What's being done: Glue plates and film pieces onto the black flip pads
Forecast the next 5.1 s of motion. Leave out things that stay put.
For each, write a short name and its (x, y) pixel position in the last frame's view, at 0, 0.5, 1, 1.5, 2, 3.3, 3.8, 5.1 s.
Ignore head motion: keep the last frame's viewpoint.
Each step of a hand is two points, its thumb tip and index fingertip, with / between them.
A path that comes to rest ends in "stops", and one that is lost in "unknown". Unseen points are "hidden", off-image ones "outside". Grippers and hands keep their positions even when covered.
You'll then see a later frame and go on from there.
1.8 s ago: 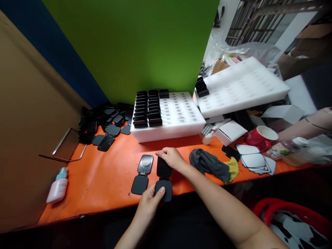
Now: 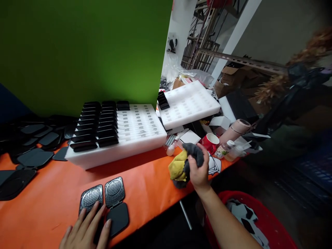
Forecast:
black flip pad: (91, 210) (91, 210) (91, 213) (91, 214) (90, 216) stops
black flip pad: (25, 171) (25, 171) (25, 171) (25, 171) (25, 171) (108, 225) (117, 226) (130, 199)
right hand: (190, 159)/(197, 146) (181, 172)/(179, 164) (119, 237)/(114, 208) (109, 241)/(108, 209) (109, 243)/(108, 211) (117, 210)/(115, 208) (128, 208)/(127, 214) (127, 207)/(125, 186)

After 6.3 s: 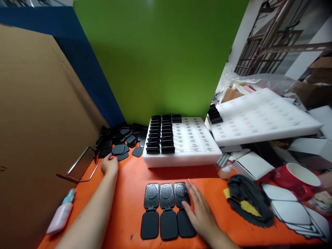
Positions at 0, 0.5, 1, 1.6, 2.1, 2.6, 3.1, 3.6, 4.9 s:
black flip pad: (111, 155) (111, 150) (152, 206) outside (198, 241) (200, 207) stops
black flip pad: hidden hidden hidden hidden hidden hidden hidden (102, 142) (186, 245)
right hand: (186, 202)/(186, 184) (186, 202)/(185, 185) (187, 202)/(185, 187) (186, 209)/(185, 208) (195, 199)/(193, 195) (194, 183)/(195, 181) (201, 178)/(200, 173) (197, 179)/(198, 176) (188, 216)/(188, 226)

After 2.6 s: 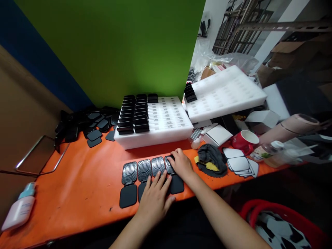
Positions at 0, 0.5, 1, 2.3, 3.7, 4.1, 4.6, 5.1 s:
black flip pad: hidden hidden (64, 130) (154, 201) (187, 170) stops
black flip pad: hidden hidden hidden (140, 221) (145, 198) (147, 191) (156, 184) (152, 196)
left hand: (173, 196)/(173, 176) (94, 152)/(89, 145) (78, 133)/(70, 132) (145, 221)/(145, 228) (142, 191)/(145, 188) (144, 183)/(146, 179) (153, 182)/(149, 174) (145, 181)/(148, 182)
right hand: (169, 157)/(170, 155) (175, 152)/(175, 148) (173, 153)/(174, 151) (155, 180)/(157, 188) (190, 177)/(184, 166) (190, 179)/(182, 169) (171, 195)/(165, 186) (158, 204)/(156, 208)

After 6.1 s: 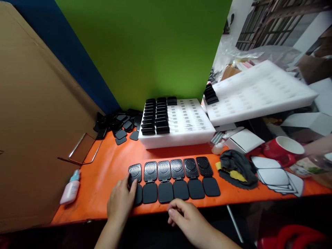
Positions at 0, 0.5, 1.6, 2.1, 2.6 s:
black flip pad: (121, 136) (121, 136) (116, 135) (115, 140) (108, 159)
black flip pad: hidden hidden hidden (119, 139) (113, 148)
left hand: (136, 180)/(130, 174) (139, 180)/(139, 168) (123, 134)/(113, 134) (116, 130)/(115, 131) (113, 157)/(114, 156)

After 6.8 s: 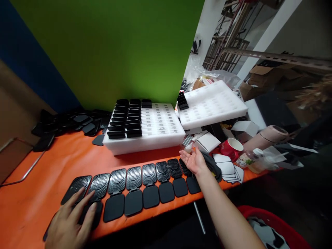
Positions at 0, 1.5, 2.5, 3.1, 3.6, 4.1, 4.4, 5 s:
small white glue bottle: (189, 147) (83, 165) (80, 164) (80, 175) (93, 166) (98, 164) (101, 162) (104, 172)
right hand: (195, 146)/(189, 148) (76, 163)/(79, 166) (71, 164)/(76, 166) (71, 176)/(77, 179) (85, 165)/(88, 168) (91, 163)/(94, 166) (94, 162)/(98, 165) (97, 173)/(101, 175)

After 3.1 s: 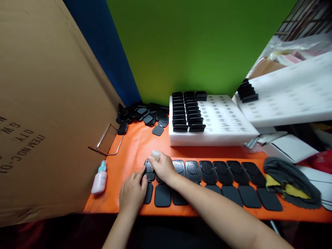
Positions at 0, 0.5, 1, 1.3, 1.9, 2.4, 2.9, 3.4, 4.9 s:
small white glue bottle: (155, 157) (162, 152) (165, 151) (167, 149) (172, 159) (185, 151) (180, 150) (191, 156) (209, 156)
left hand: (145, 176)/(145, 167) (144, 176)/(143, 167) (161, 190)/(163, 179) (161, 189)/(163, 179) (161, 188)/(163, 179) (177, 196)/(178, 183) (183, 194)/(185, 182) (184, 194)/(186, 182) (208, 205)/(205, 182)
right hand: (150, 157)/(152, 160) (158, 150)/(158, 153) (160, 149)/(162, 152) (163, 148)/(164, 151) (168, 159)/(169, 161) (181, 147)/(179, 150) (176, 149)/(177, 150) (187, 153)/(186, 156) (205, 152)/(202, 155)

